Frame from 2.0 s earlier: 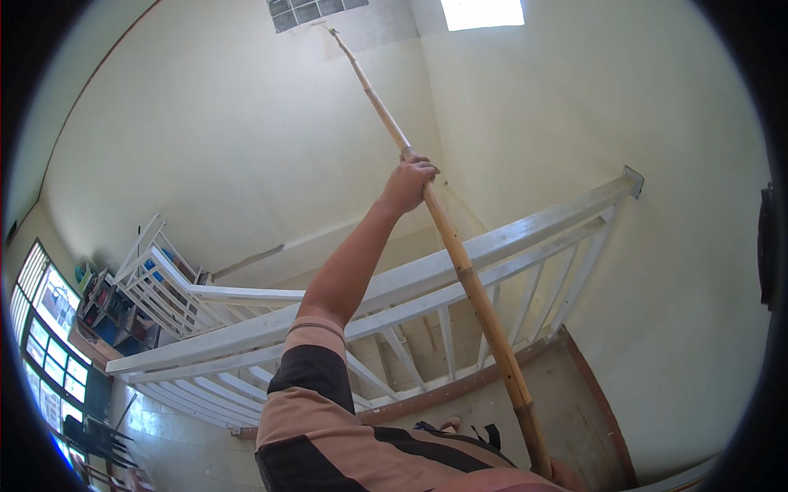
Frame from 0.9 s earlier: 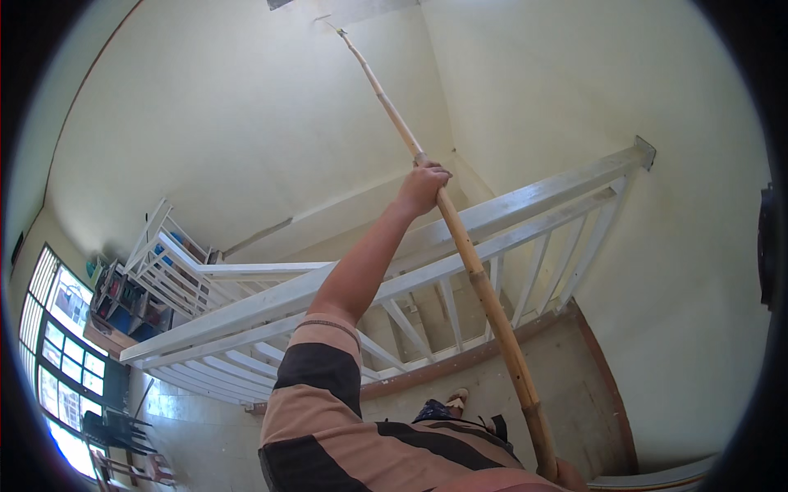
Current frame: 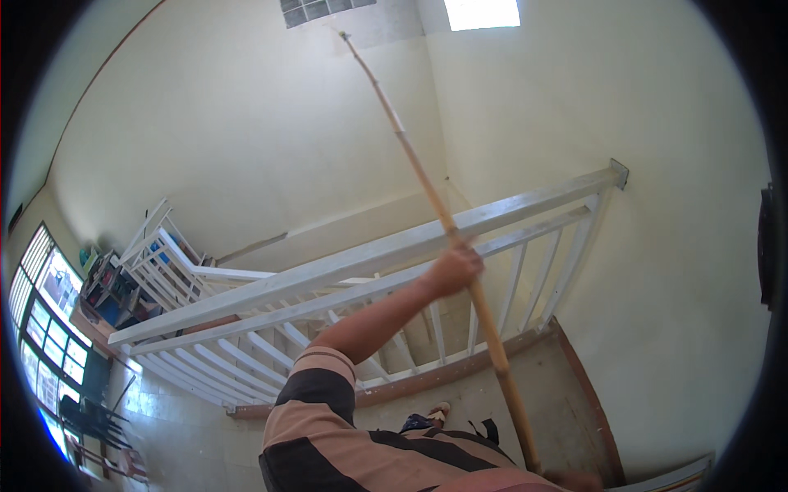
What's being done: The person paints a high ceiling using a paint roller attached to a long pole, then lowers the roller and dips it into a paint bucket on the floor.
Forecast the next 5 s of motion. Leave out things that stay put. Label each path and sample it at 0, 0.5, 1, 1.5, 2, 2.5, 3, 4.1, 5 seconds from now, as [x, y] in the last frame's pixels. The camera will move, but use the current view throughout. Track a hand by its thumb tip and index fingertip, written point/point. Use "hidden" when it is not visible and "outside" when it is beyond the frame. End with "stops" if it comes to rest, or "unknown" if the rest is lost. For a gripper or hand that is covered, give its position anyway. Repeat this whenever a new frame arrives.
paint roller on long bamboo pole: [448, 224] [464, 248] [485, 297] [517, 398] [538, 489] outside outside hidden hidden
left hand: [473, 273]/[473, 274] [513, 455]/[519, 451] [458, 479]/[458, 470] outside outside unknown
right hand: [541, 483]/[540, 468] [476, 342]/[482, 347] [497, 479]/[503, 483] outside unknown

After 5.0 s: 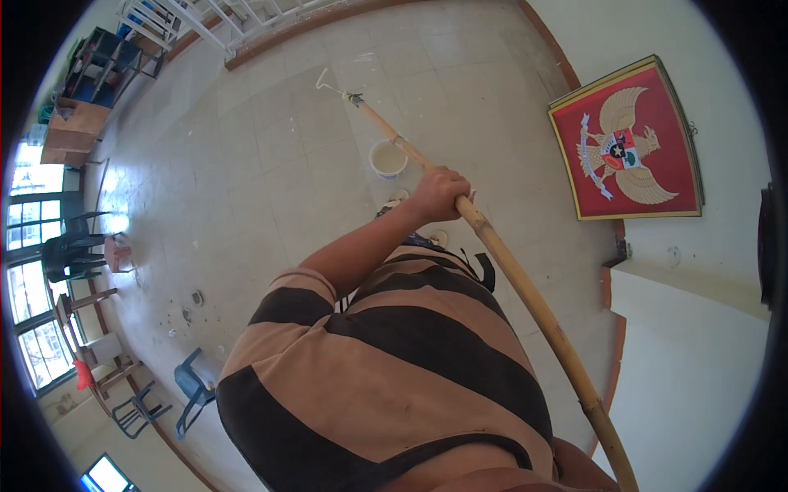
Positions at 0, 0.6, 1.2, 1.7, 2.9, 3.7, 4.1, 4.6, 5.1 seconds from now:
paint roller on long bamboo pole: [461, 203] [491, 227] [490, 227] [458, 195] [487, 310] [471, 288] [459, 272] [453, 263] [448, 256]
left hand: [471, 198]/[458, 196] [499, 227]/[493, 223] [494, 225]/[491, 221] [470, 192]/[459, 189] [499, 302]/[488, 304] [480, 277]/[471, 277] [466, 261]/[456, 260] [459, 248]/[451, 248] [455, 240]/[448, 238]

